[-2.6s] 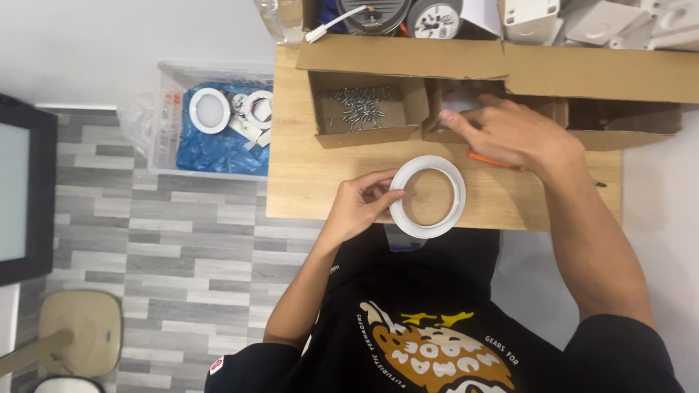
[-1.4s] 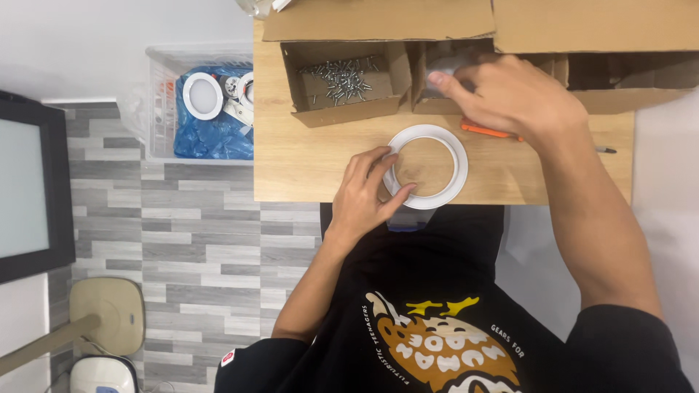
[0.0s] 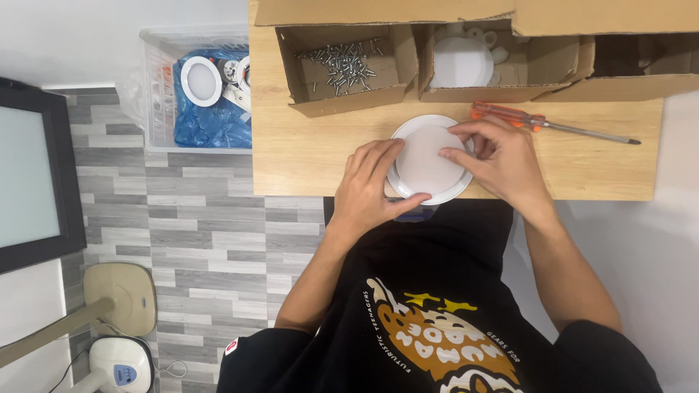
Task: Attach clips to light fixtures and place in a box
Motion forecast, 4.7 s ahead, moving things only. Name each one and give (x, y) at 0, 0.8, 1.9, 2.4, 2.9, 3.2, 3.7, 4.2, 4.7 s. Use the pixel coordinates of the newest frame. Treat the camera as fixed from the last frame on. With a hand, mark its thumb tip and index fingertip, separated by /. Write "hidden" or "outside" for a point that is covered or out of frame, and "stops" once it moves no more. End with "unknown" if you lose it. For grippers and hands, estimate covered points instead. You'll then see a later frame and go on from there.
dark grey ribbed light housing with white wire: outside outside (407, 101) (437, 176) (436, 168) (457, 167) (441, 158) (433, 158) (431, 158)
left hand: (427, 194)/(402, 142) (424, 187)/(416, 131) unknown
right hand: (446, 154)/(451, 130) (425, 179)/(425, 156) (441, 171)/(438, 161) (516, 173)/(494, 145) (458, 168)/(471, 134) (487, 147)/(493, 132) (458, 152)/(467, 125) (442, 164)/(453, 131) (441, 166)/(453, 132)

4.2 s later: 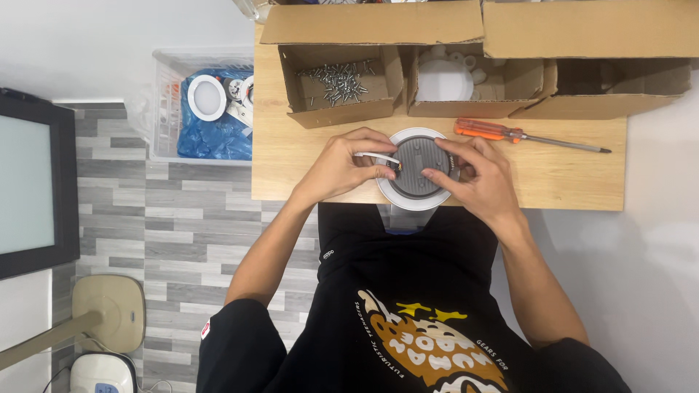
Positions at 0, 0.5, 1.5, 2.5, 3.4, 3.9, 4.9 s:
white plastic trim ring: (416, 169) (416, 169) (425, 168) (467, 193) (456, 196) (454, 193) (176, 126)
dark grey ribbed light housing with white wire: (419, 167) (418, 167) (429, 171) (437, 194) (434, 196) (433, 191) hidden
left hand: (397, 179)/(398, 150) (396, 178)/(398, 152) (432, 206)/(449, 135) (457, 226)/(462, 158) (447, 216)/(451, 157) (447, 227)/(435, 143) (158, 146)/(168, 126)
right hand: (427, 172)/(437, 142) (427, 174)/(438, 143) (423, 175)/(439, 154) (456, 256)/(482, 142) (448, 246)/(478, 139) (502, 235)/(511, 144) (408, 181)/(413, 158)

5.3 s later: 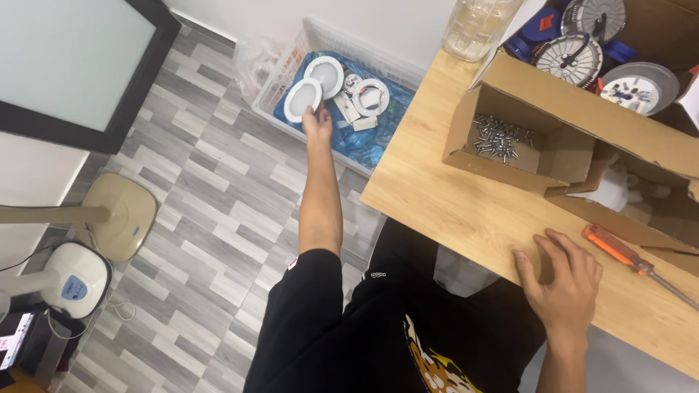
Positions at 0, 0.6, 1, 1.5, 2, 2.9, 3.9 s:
white plastic trim ring: hidden outside outside outside outside (510, 263) (539, 252)
left hand: (310, 103)/(310, 101) (330, 84)/(329, 92) (608, 63)/(624, 37) outside outside (515, 244)/(523, 235) (540, 260)/(536, 229)
right hand: (520, 249)/(538, 240) (525, 253)/(542, 242) (538, 257)/(555, 249) (541, 263)/(556, 254) (545, 262)/(559, 257) (666, 211)/(630, 207) (638, 172)/(644, 181)

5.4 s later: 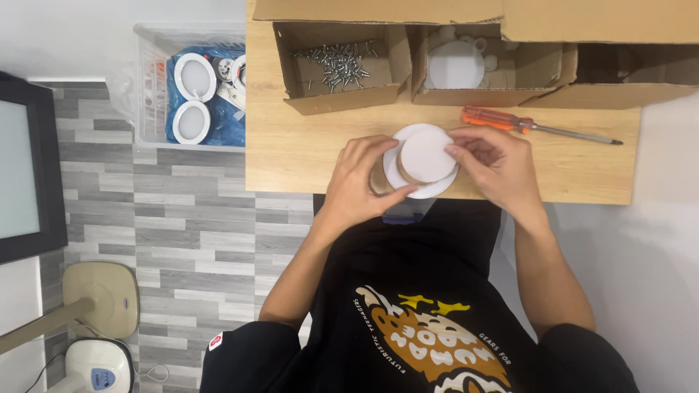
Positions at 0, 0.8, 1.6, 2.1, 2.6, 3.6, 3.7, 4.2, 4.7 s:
silver finned light housing with orange clips: hidden hidden hidden hidden hidden outside outside outside (415, 108)
frosted diffuser disc: (427, 156) (422, 162) (421, 162) (421, 162) (421, 162) (423, 172) stops
left hand: (412, 189)/(398, 144) (414, 189)/(403, 145) (414, 190)/(404, 146) (414, 190)/(404, 145) (415, 190)/(404, 145) outside outside outside (402, 149)/(382, 53)
right hand: (450, 150)/(452, 132) (440, 149)/(438, 138) (419, 178)/(415, 162) (421, 177)/(418, 162) (427, 171)/(428, 165) (437, 170)/(436, 167) (438, 169)/(437, 167) (442, 169)/(442, 168) (468, 166)/(459, 148)

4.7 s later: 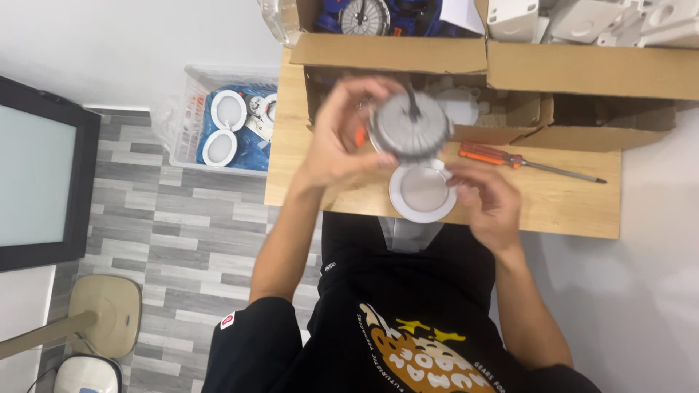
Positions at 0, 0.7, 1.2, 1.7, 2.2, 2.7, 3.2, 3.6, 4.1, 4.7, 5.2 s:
silver finned light housing with orange clips: (410, 126) (429, 176) (425, 183) (425, 185) (424, 186) (429, 188) (434, 189) (432, 190) (439, 197) (446, 215) (444, 205)
white plastic trim ring: (423, 190) (423, 190) (423, 190) (423, 190) (423, 190) (427, 187) (430, 186) (430, 187) (451, 198) (462, 217) (458, 209)
left hand: (399, 159)/(386, 84) (422, 203)/(425, 149) (419, 205)/(422, 164) (417, 208)/(421, 167) (412, 210)/(418, 173) (424, 214)/(432, 174) (441, 205)/(450, 160) (445, 205)/(446, 172) (456, 215)/(456, 178) (457, 223)/(469, 186) (460, 223)/(458, 171)
right hand: (460, 184)/(452, 168) (450, 182)/(453, 157) (435, 193)/(439, 168) (435, 195)/(438, 171) (433, 196)/(436, 174) (432, 196)/(439, 179) (431, 199)/(444, 171) (454, 186)/(466, 161) (488, 227)/(486, 162) (456, 265)/(475, 164) (466, 231)/(458, 152)

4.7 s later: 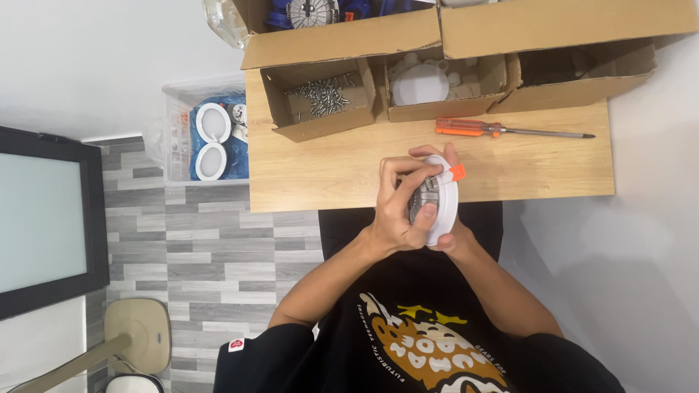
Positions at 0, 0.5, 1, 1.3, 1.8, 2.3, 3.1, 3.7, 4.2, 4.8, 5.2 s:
silver finned light housing with orange clips: (424, 200) (420, 190) (353, 187) (282, 170) hidden hidden hidden hidden hidden hidden hidden
white plastic trim ring: (441, 200) (435, 192) (360, 194) (274, 171) (189, 146) (202, 164) stops
frosted diffuser disc: hidden hidden hidden (273, 172) (188, 146) (201, 164) stops
white plastic trim ring: hidden hidden hidden hidden hidden hidden outside outside outside (382, 189) (395, 177)
left hand: (430, 207)/(439, 167) (436, 207)/(428, 154) (365, 211)/(353, 163) (244, 182)/(260, 162) (193, 154)/(202, 148) (207, 157)/(210, 143) outside outside (382, 25)/outside (360, 186)/(353, 163) (378, 175)/(379, 165)
right hand: (444, 248)/(451, 143) (445, 214)/(431, 134) (429, 215)/(405, 145) (407, 196)/(408, 143) (410, 163)/(415, 140) (402, 170)/(405, 154) (396, 181)/(404, 170) (406, 185)/(413, 176) (438, 167)/(435, 156) (400, 80)/(413, 101) (395, 77)/(416, 104)

